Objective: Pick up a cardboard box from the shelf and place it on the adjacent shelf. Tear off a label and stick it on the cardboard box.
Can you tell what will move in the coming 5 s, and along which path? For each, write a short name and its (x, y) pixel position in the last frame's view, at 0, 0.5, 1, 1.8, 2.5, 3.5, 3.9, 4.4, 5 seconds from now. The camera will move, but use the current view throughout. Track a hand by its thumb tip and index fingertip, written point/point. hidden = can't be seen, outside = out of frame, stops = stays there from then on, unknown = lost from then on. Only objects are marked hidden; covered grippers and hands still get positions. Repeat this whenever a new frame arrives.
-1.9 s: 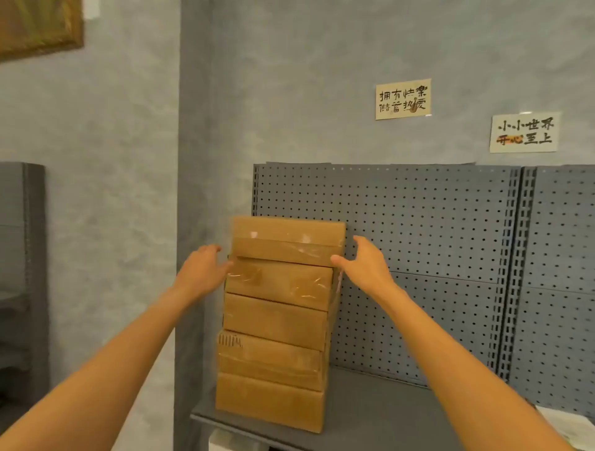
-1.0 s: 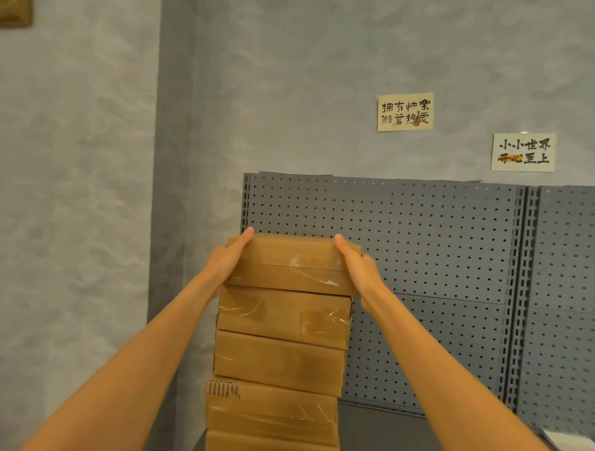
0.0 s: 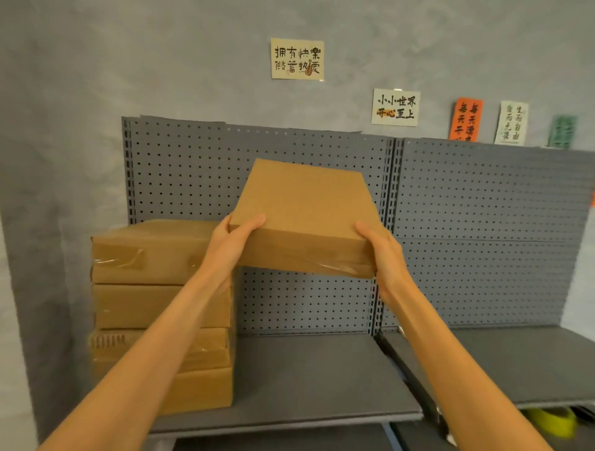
plain brown cardboard box: (306, 219) (336, 298) (328, 355) (338, 351) (340, 343) stops
left hand: (262, 214)/(250, 209) (297, 297)/(280, 290) (293, 354)/(275, 353) (309, 351)/(295, 352) (320, 324)/(308, 306) (372, 320)/(368, 310) stops
right hand: (354, 223)/(361, 220) (382, 305)/(385, 298) (368, 356)/(375, 349) (372, 350)/(376, 347) (373, 330)/(378, 315) (386, 327)/(389, 316) (420, 328)/(424, 324) (421, 338)/(431, 337) (433, 338)/(432, 339)

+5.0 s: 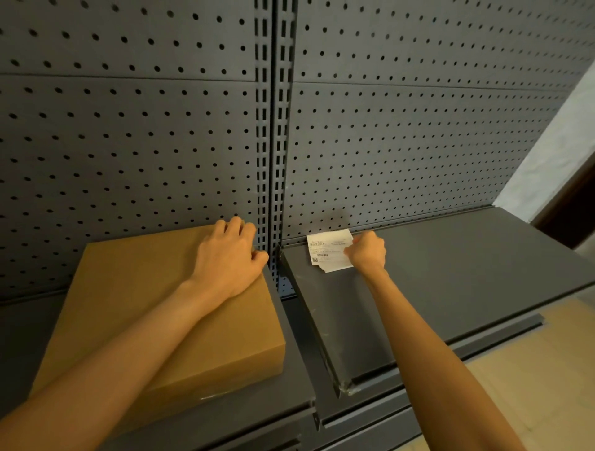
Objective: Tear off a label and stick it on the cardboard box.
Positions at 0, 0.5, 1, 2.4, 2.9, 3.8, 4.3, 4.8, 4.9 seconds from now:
white printed shipping label: (331, 249) (321, 240) (250, 224) (217, 215) (200, 244) (187, 243) (222, 230) (251, 219) (253, 219)
left hand: (260, 245)/(249, 239) (259, 241)/(251, 235) (221, 230)/(231, 230) (181, 257)/(189, 257) (182, 255)/(189, 253) (186, 261)/(187, 259) (164, 247)/(174, 249) (144, 250)/(156, 250) (140, 251)/(153, 251)
right hand: (354, 249)/(352, 249) (347, 240)/(349, 254) (279, 221)/(271, 232) (241, 227)/(238, 228) (229, 236)/(237, 218) (203, 241)/(196, 247) (254, 213)/(245, 219) (292, 204)/(281, 207) (293, 203)/(284, 206)

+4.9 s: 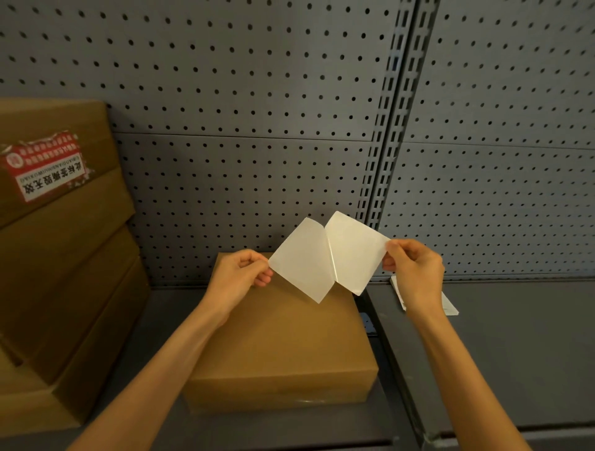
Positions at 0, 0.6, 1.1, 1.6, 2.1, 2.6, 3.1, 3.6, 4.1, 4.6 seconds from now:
white printed shipping label: (356, 252) (354, 250) (348, 241) (290, 244) (249, 235) (263, 242) (278, 250) (270, 277) (262, 291) (261, 294)
translucent label backing paper: (303, 259) (275, 266) (206, 265) (181, 311) (134, 338) stops
left hand: (263, 265)/(272, 266) (228, 263)/(238, 265) (179, 263)/(186, 267) (182, 278)/(178, 289) (261, 224)/(268, 235) (251, 235)/(264, 237) (258, 239)/(269, 241) (252, 265)/(251, 274) (251, 278)/(243, 292) (252, 280)/(244, 271)
right hand: (392, 244)/(384, 245) (398, 238)/(388, 239) (368, 229)/(359, 235) (330, 231)/(321, 234) (270, 251)/(267, 250) (276, 268)/(268, 255) (315, 242)/(316, 256) (305, 261)/(315, 278) (301, 278)/(308, 297) (296, 278)/(313, 268)

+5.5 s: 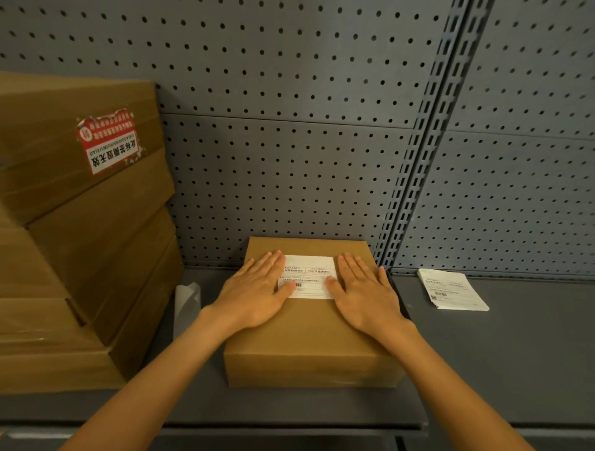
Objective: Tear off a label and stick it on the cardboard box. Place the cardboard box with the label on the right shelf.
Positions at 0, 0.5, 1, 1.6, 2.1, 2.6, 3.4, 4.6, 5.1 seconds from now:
plain brown cardboard box: (312, 313) (312, 313) (312, 313) (312, 313) (312, 313) (312, 313) (312, 319) (537, 255) outside
white printed shipping label: (310, 276) (310, 276) (310, 276) (310, 276) (310, 276) (310, 276) (304, 290) (585, 239) hidden
left hand: (293, 278)/(285, 248) (299, 270)/(301, 245) (301, 272)/(301, 248) (318, 275)/(321, 250) (299, 285)/(304, 255) (295, 279)/(297, 252) (261, 290)/(269, 298) (425, 225)/(428, 210) outside
right hand: (329, 276)/(339, 252) (308, 278)/(304, 251) (317, 272)/(319, 250) (338, 274)/(338, 251) (327, 272)/(326, 246) (348, 280)/(348, 256) (366, 299)/(356, 307) outside unknown

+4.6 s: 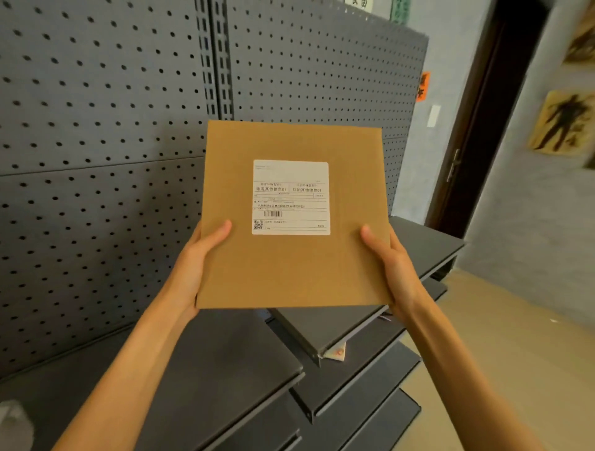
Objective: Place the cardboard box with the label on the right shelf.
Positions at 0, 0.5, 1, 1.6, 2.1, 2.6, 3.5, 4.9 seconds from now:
plain brown cardboard box: (294, 216) (456, 215) outside outside (508, 171) (440, 178) (386, 235) (372, 234)
white printed shipping label: (291, 197) (488, 196) outside outside (552, 153) (500, 155) (424, 202) (437, 202)
left hand: (232, 221)/(236, 211) (411, 216)/(394, 206) outside outside/(576, 191) (519, 174)/(488, 167) (467, 177)/(446, 175) (404, 219)/(397, 227) (394, 223)/(378, 216)
right hand: (358, 226)/(359, 213) (552, 234)/(538, 215) outside outside (588, 171)/(567, 171) (501, 171)/(487, 168) (430, 209)/(419, 211) (419, 205)/(408, 189)

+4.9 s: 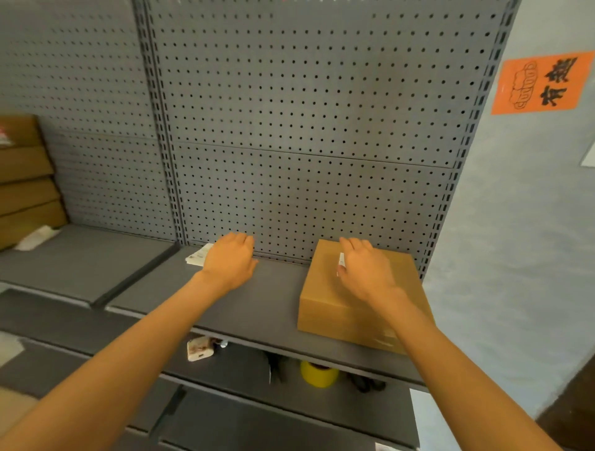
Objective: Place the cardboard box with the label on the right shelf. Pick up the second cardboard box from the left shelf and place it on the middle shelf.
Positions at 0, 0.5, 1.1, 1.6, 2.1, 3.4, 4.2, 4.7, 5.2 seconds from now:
cardboard box with red sticker: (19, 131) (19, 131) (19, 131) (19, 131) (19, 131) (19, 131) outside outside outside
left hand: (257, 256)/(250, 238) (119, 253)/(112, 231) outside outside outside outside outside outside outside
right hand: (340, 261)/(342, 234) (198, 245)/(203, 217) (17, 241)/(28, 210) outside outside outside outside outside outside

